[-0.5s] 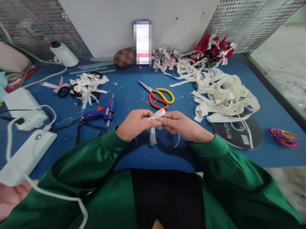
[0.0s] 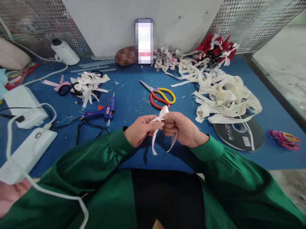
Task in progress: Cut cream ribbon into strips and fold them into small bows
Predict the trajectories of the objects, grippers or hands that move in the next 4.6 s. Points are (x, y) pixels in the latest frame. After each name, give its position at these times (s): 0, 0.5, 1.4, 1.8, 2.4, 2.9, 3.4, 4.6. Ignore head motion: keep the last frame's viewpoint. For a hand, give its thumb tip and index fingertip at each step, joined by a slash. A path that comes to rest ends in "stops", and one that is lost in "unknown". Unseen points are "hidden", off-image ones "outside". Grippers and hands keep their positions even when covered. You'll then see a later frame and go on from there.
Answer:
left hand: (167, 124)/(158, 127) (168, 126)/(157, 127) (165, 117)/(158, 119) (161, 115)/(156, 118) (160, 114)/(155, 118) (162, 114)/(158, 122) (163, 121)/(158, 125) (161, 115)/(156, 119)
right hand: (162, 119)/(174, 123) (165, 116)/(179, 124) (162, 112)/(171, 122) (151, 123)/(155, 129) (149, 124)/(159, 134) (163, 110)/(161, 111) (162, 113)/(163, 117) (161, 111)/(163, 114)

